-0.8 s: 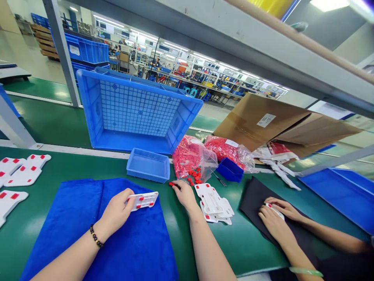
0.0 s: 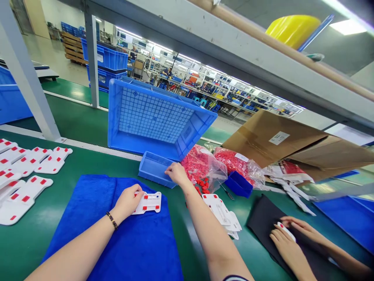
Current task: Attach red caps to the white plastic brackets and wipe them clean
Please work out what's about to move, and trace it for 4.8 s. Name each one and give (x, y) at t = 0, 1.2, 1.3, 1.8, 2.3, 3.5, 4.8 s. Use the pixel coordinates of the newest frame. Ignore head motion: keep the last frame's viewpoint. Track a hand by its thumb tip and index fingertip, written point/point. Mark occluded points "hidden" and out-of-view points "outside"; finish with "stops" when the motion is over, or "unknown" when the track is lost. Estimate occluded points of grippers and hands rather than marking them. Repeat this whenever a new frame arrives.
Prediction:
white plastic bracket: (146, 203) (145, 205) (145, 205) (146, 206) (145, 205) (154, 214) (153, 224)
small red cap: (166, 173) (162, 196) (160, 198) (158, 200) hidden (162, 209) hidden
left hand: (143, 191)/(142, 196) (144, 190)/(144, 195) (145, 190)/(144, 195) (145, 190)/(144, 195) (145, 190)/(144, 195) (148, 223)/(160, 207) (156, 234)/(159, 223)
right hand: (166, 171)/(166, 174) (166, 193)/(164, 197) (165, 195)/(163, 200) (160, 200)/(159, 204) (158, 201)/(154, 199) (165, 229)/(160, 204) (164, 234)/(162, 223)

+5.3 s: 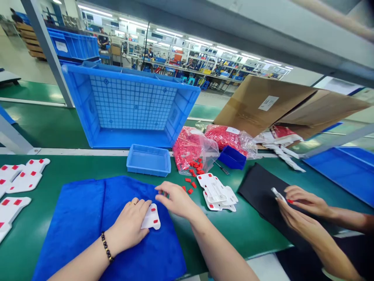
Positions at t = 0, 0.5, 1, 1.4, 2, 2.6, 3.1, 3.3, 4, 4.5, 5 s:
white plastic bracket: (146, 216) (134, 199) (132, 198) (128, 194) (131, 191) (128, 200) (131, 207) (130, 204) (132, 210) (131, 204) (129, 197)
blue cloth: (110, 229) (110, 229) (110, 229) (118, 228) (116, 232) (123, 236) (118, 237) (120, 233) (115, 234) (118, 236) (117, 232)
small red cap: (153, 209) (137, 181) (130, 177) (124, 174) (121, 180) (122, 179) (130, 184) (127, 183) (129, 184) (130, 185) (122, 178)
left hand: (145, 228)/(152, 205) (133, 187)/(140, 188) (126, 183)/(139, 186) (122, 181)/(134, 180) (133, 190)/(127, 179) (120, 179)/(137, 181) (129, 184)/(140, 190) (125, 182)/(141, 186) (135, 190)/(143, 197) (130, 184)/(138, 193) (120, 178)/(135, 181)
right hand: (159, 198)/(155, 194) (157, 190)/(155, 186) (154, 199)/(156, 192) (153, 200)/(155, 199) (143, 217)/(136, 215) (155, 191)/(153, 190) (141, 208)/(135, 201) (149, 199)/(145, 200) (140, 199)/(133, 188) (147, 195)/(142, 201) (153, 195)/(147, 198)

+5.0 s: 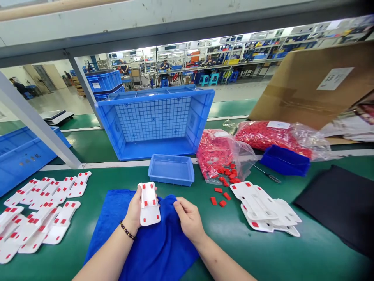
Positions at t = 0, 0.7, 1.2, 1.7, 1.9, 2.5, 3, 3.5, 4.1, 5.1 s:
white plastic bracket: (149, 204) (150, 211) (147, 206) (144, 202) (140, 201) (47, 232) (50, 223) stops
white plastic bracket: (252, 200) (252, 200) (252, 200) (252, 200) (252, 200) (252, 200) (252, 200) (252, 200) (250, 193) (163, 204)
blue cloth: (142, 237) (135, 243) (135, 243) (134, 241) (134, 247) (137, 259) (137, 237) (138, 207) (137, 211) (132, 231)
small red cap: (144, 187) (147, 194) (143, 188) (138, 187) (131, 186) hidden hidden hidden hidden hidden
left hand: (142, 186)/(156, 189) (146, 193)/(154, 199) (141, 186)/(156, 190) (135, 186)/(150, 187) (131, 184)/(145, 186) (59, 208)/(59, 207) (142, 195)/(142, 203) (169, 205)/(159, 213) (165, 204)/(154, 210) (165, 209)/(167, 196)
right hand: (173, 204)/(168, 207) (157, 219)/(149, 212) (166, 214)/(161, 210) (158, 226)/(150, 222) (173, 209)/(170, 200) (166, 218)/(163, 212) (166, 206)/(162, 206) (166, 196)/(168, 199) (246, 195)/(250, 191) (189, 192)/(182, 181)

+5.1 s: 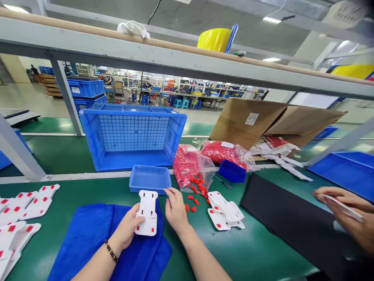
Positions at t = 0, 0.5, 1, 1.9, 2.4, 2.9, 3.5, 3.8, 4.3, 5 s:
white plastic bracket: (147, 213) (144, 209) (143, 208) (141, 215) (139, 215) (130, 218) (136, 218) (141, 217) (143, 218) (140, 226)
small red cap: (187, 208) (187, 206) (179, 206) (164, 206) (163, 205) (164, 195) (165, 197) (161, 198) (163, 196) (160, 202)
left hand: (148, 219)/(150, 206) (141, 206)/(144, 199) (137, 203)/(144, 200) (136, 207)/(141, 204) (136, 208)/(140, 203) (136, 208)/(141, 201) (136, 203)/(145, 205) (140, 206)/(145, 203) (143, 207)/(145, 203) (143, 208)/(146, 205)
right hand: (169, 201)/(164, 190) (187, 197)/(186, 199) (183, 202)/(183, 202) (167, 203)/(163, 200) (165, 207)/(162, 204) (167, 198)/(164, 196) (166, 198)/(164, 196) (164, 199)/(161, 197) (163, 200)/(162, 197) (163, 201)/(160, 201)

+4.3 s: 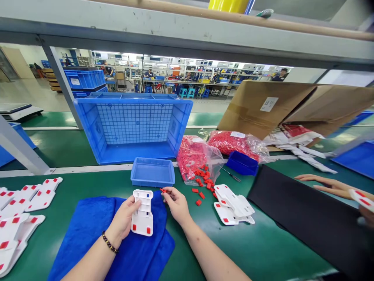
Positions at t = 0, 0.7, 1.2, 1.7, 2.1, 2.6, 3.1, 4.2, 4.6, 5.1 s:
white plastic bracket: (142, 212) (139, 221) (130, 219) (142, 212) (136, 210) (143, 213) (148, 219) (137, 214) (138, 217) (142, 217)
small red cap: (164, 190) (160, 196) (163, 195) (162, 195) (162, 193) (163, 194) (157, 203) (159, 179) (160, 173) (154, 201)
left hand: (143, 201)/(145, 197) (142, 203)/(146, 200) (139, 205)/(143, 209) (143, 205)/(145, 199) (140, 203)/(141, 194) (147, 207)/(148, 201) (153, 214)/(152, 202) (140, 208)/(142, 203) (141, 209)/(142, 204) (145, 209)/(147, 201)
right hand: (164, 194)/(163, 190) (164, 195)/(162, 194) (167, 194)/(164, 192) (166, 194)/(165, 193) (165, 194)/(164, 193) (165, 196)/(162, 193) (159, 204)/(159, 204) (162, 173)/(161, 172) (161, 170)/(160, 172) (158, 201)/(158, 203)

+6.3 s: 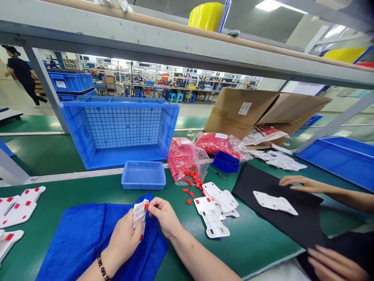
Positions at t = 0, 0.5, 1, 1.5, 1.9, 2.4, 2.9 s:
white plastic bracket: (140, 219) (138, 217) (121, 208) (115, 206) (135, 236) (135, 261) (135, 265)
blue cloth: (103, 242) (103, 242) (100, 256) (98, 268) (101, 267) stops
small red cap: (147, 207) (146, 205) (126, 190) (121, 190) (145, 223) hidden hidden
left hand: (142, 220)/(145, 208) (139, 217)/(141, 205) (124, 201)/(123, 199) (120, 200)/(120, 197) (130, 243)/(139, 233) (146, 278)/(147, 253) (143, 278)/(148, 261)
right hand: (146, 206)/(150, 210) (148, 204)/(152, 209) (149, 254)/(154, 247) (167, 272)/(164, 270) (172, 232)/(172, 238) outside/(155, 255) (155, 277)/(152, 254)

